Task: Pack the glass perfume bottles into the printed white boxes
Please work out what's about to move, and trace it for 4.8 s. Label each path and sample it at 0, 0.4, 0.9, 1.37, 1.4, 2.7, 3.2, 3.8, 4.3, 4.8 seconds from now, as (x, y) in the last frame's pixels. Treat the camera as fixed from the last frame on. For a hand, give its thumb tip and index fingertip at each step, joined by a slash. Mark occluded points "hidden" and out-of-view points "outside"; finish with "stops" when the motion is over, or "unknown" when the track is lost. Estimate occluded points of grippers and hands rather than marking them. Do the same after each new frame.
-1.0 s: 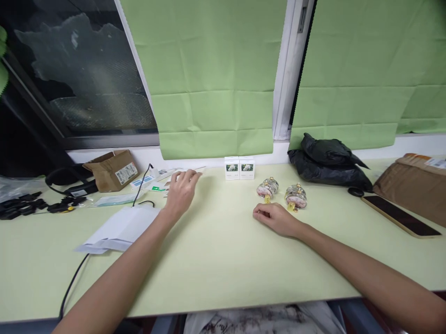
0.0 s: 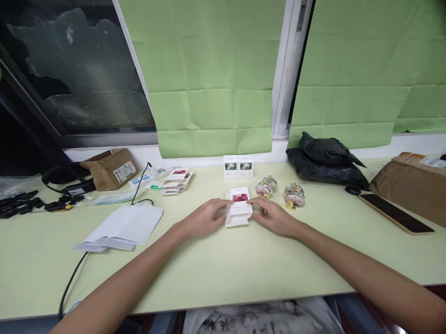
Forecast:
left hand: (224, 215)/(234, 203) (228, 219)/(237, 206) (234, 224)/(243, 203) (234, 215)/(240, 205) (234, 214)/(241, 204) (234, 217)/(240, 202) (235, 214)/(243, 202) (236, 226)/(243, 201) (238, 217)/(243, 203) (239, 217)/(245, 201)
right hand: (254, 215)/(247, 203) (255, 215)/(245, 202) (255, 216)/(244, 203) (249, 216)/(245, 210) (249, 216)/(245, 210) (251, 216)/(242, 207) (253, 212)/(245, 206) (253, 219)/(249, 217) (254, 215)/(245, 214) (253, 214)/(245, 215)

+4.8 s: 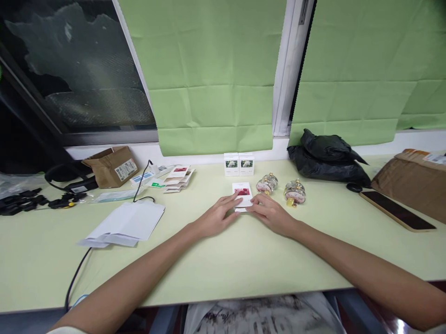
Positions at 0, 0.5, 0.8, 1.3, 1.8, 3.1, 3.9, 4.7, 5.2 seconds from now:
left hand: (239, 214)/(245, 199) (237, 209)/(247, 200) (239, 209)/(246, 202) (236, 205)/(232, 196) (237, 211)/(237, 200) (229, 202)/(232, 191) (235, 206)/(239, 202) (234, 205)/(237, 203) (232, 200)/(228, 196)
right hand: (253, 211)/(245, 212) (253, 207)/(246, 199) (252, 206)/(247, 205) (251, 206)/(248, 189) (251, 212)/(248, 200) (256, 206)/(248, 198) (254, 203)/(246, 199) (254, 203)/(249, 195) (257, 201)/(249, 192)

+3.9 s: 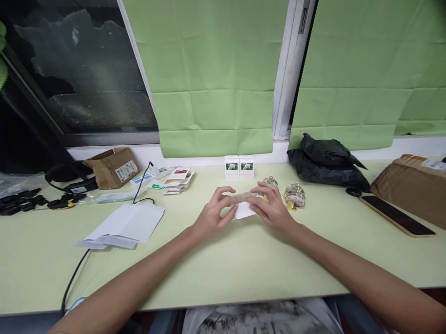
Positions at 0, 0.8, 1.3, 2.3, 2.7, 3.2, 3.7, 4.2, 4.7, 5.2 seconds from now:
white box with red flower print: (242, 206) (244, 207) (242, 205) (241, 202) (216, 189) stops
white box with red flower print: (178, 173) (178, 173) (178, 173) (178, 173) (178, 173) (178, 173) (178, 173) (180, 176) (177, 174) (220, 164)
left hand: (235, 209)/(240, 205) (234, 208)/(237, 205) (232, 202)/(228, 198) (233, 201)/(230, 191) (209, 185)/(205, 176) (197, 178)/(202, 176) (186, 184)/(179, 174) (188, 180)/(175, 175) (185, 182)/(175, 174) (216, 191)/(215, 169)
right hand: (254, 206)/(246, 202) (255, 206)/(249, 198) (258, 204)/(250, 195) (256, 204)/(251, 185) (255, 207)/(252, 187) (254, 210)/(249, 190) (253, 210)/(249, 191) (253, 211)/(248, 192) (253, 212)/(247, 193) (253, 209)/(245, 202)

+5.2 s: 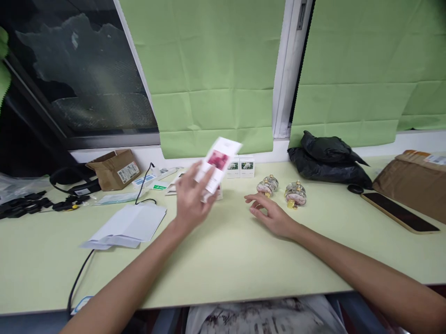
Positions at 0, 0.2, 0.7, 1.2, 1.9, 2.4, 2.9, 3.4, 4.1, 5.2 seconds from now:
white box with red flower print: (217, 164) (248, 194) (250, 205) (248, 210) (245, 210) (241, 213) (240, 212) (243, 211) (244, 210) (244, 206)
left hand: (216, 192)/(214, 170) (241, 215)/(246, 193) (235, 216)/(248, 206) (233, 225)/(246, 209) (235, 225)/(241, 209) (234, 227)/(235, 220) (235, 223)/(240, 203) (235, 224)/(244, 202) (235, 220)/(249, 207) (244, 224)/(249, 206)
right hand: (253, 209)/(246, 201) (259, 200)/(251, 207) (254, 204)/(251, 198) (255, 205)/(258, 191) (257, 203)/(249, 200) (257, 219)/(241, 216) (254, 225)/(242, 210) (255, 222)/(244, 206) (257, 217)/(246, 205) (254, 220)/(252, 222)

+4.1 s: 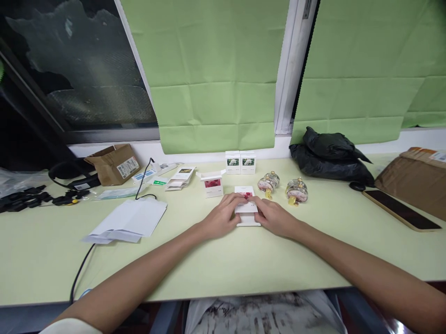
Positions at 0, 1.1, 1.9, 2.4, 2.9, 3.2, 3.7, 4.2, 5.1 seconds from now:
left hand: (235, 215)/(250, 203) (245, 219)/(249, 202) (243, 213)/(249, 200) (241, 208)/(234, 185) (240, 207)/(238, 187) (239, 204)/(230, 197) (236, 202)/(237, 189) (231, 199)/(240, 191) (236, 201)/(243, 195)
right hand: (258, 213)/(247, 201) (255, 216)/(253, 218) (254, 210)/(248, 202) (255, 204)/(253, 194) (257, 206)/(254, 188) (258, 203)/(259, 194) (261, 197)/(257, 194) (261, 198)/(259, 201) (260, 203)/(255, 197)

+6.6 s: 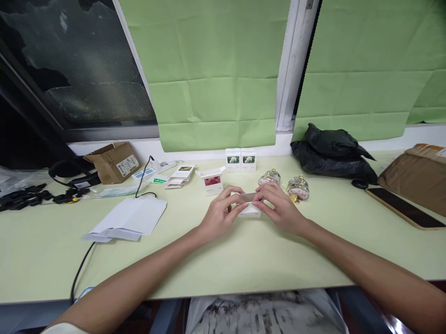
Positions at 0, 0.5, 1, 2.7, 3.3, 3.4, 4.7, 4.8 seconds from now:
white box with red flower print: (249, 205) (250, 202) (248, 204) (240, 183) stops
left hand: (245, 205)/(245, 209) (239, 205)/(241, 186) (242, 207)/(240, 199) unknown
right hand: (256, 203)/(256, 206) (262, 201)/(257, 189) (271, 207)/(260, 182) (244, 195)/(249, 182) (241, 191)/(247, 180) (241, 190)/(246, 180) (268, 181)/(269, 172) (268, 181)/(268, 173)

